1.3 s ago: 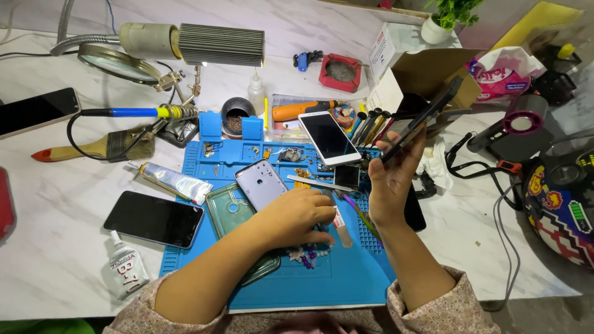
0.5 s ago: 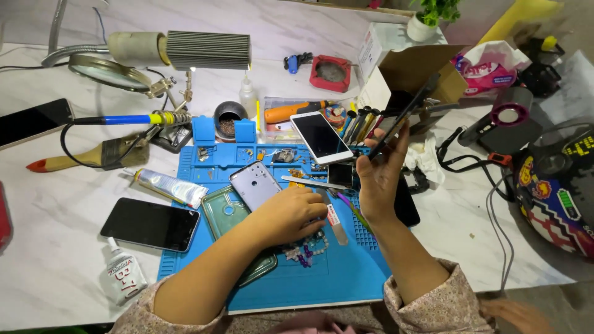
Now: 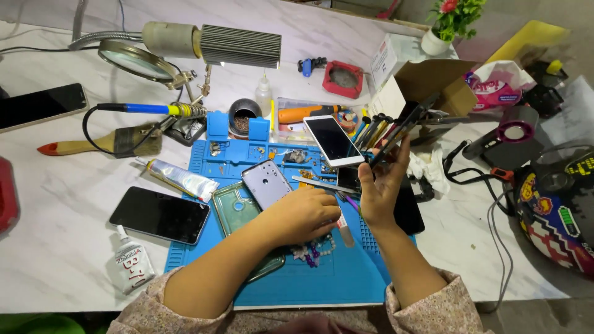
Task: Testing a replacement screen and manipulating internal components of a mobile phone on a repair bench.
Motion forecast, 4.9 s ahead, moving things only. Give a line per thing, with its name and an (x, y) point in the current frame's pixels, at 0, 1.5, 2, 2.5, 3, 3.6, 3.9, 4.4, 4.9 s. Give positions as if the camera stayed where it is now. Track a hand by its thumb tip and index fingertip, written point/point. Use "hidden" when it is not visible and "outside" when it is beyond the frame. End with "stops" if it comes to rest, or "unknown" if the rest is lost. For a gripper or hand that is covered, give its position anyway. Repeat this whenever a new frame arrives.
black realme smartphone: (400, 133) (398, 134) (393, 132) (392, 133) (391, 130) (403, 135) (394, 136) (378, 135) (364, 153)
left hand: (335, 223)/(333, 217) (333, 222)/(323, 222) (332, 220)/(319, 219) (330, 217)/(318, 215) (331, 217)/(322, 216) (331, 218)/(320, 217) (330, 211)/(319, 210) (333, 212)/(324, 209) (344, 210)/(328, 205)
right hand: (360, 162)/(407, 138) (354, 165)/(407, 137) (349, 166)/(404, 134) (350, 168)/(402, 137) (354, 169)/(400, 138) (387, 170)/(402, 139) (401, 167)/(378, 138) (403, 159)/(354, 148) (402, 176)/(341, 171)

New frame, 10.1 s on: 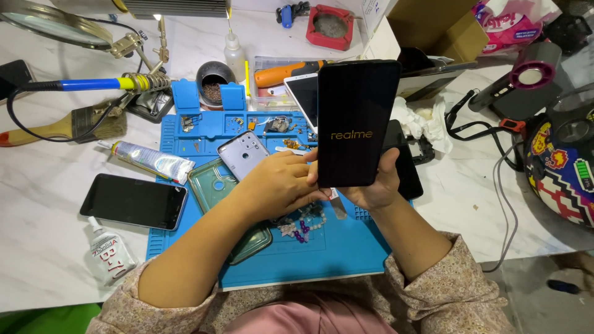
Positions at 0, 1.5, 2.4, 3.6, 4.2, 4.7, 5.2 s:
black realme smartphone: (355, 125) (354, 131) (352, 132) (294, 123) (300, 126) stops
left hand: (332, 196)/(312, 190) (334, 197)/(314, 191) (331, 196)/(313, 191) (269, 131)/(290, 128) (276, 135)/(296, 133) (272, 132)/(293, 130) (273, 128)/(292, 137)
right hand: (399, 151)/(314, 156) (400, 152)/(311, 161) (400, 152)/(313, 163) outside outside outside outside

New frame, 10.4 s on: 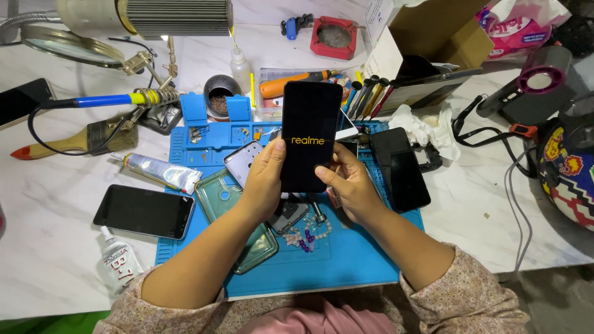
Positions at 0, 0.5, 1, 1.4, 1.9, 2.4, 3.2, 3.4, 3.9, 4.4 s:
black realme smartphone: (309, 137) (310, 139) (309, 138) (309, 139) (310, 137) (311, 138) (314, 139) (316, 140) (324, 149) (330, 152)
left hand: (282, 144)/(298, 133) (281, 145)/(298, 134) (278, 146)/(296, 137) (281, 141)/(298, 133) (282, 145)/(298, 132) (283, 145)/(299, 133) (290, 148)/(303, 134) (282, 145)/(297, 137) (309, 161)/(310, 147) (310, 159)/(311, 156)
right hand: (316, 167)/(315, 141) (317, 168)/(317, 143) (320, 169)/(322, 143) (316, 169)/(316, 144) (318, 169)/(318, 143) (319, 164)/(318, 143) (334, 154)/(327, 140) (336, 152)/(327, 141) (338, 155)/(327, 149) (342, 151)/(334, 146)

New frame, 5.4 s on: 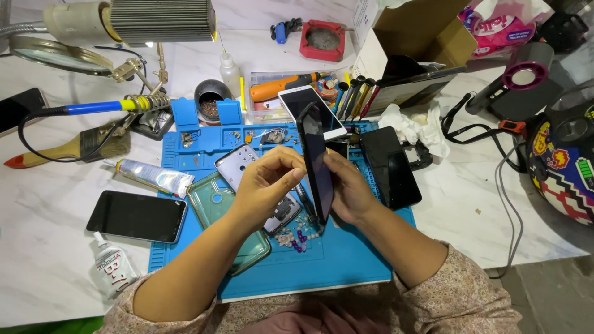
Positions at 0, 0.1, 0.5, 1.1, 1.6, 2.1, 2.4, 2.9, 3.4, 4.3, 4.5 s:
black realme smartphone: (316, 162) (316, 161) (318, 157) (322, 152) (321, 151) (321, 153) (318, 157) (317, 166) (322, 160) stops
left hand: (305, 171)/(305, 173) (304, 170)/(306, 172) (312, 180)/(306, 175) (315, 180)/(309, 172) (311, 171)/(308, 165) (306, 174)/(305, 179) (303, 181)/(301, 192) (309, 189)/(298, 202) (315, 194)/(309, 202) (312, 196)/(300, 206) (313, 196)/(299, 207)
right hand: (325, 153)/(323, 163) (326, 153)/(325, 164) (327, 153)/(329, 161) (334, 149)/(330, 151) (333, 152)/(326, 147) (332, 153)/(326, 150) (329, 155)/(321, 154) (327, 162)/(316, 160) (329, 156)/(323, 159) (333, 159)/(325, 156) (335, 159)/(326, 153)

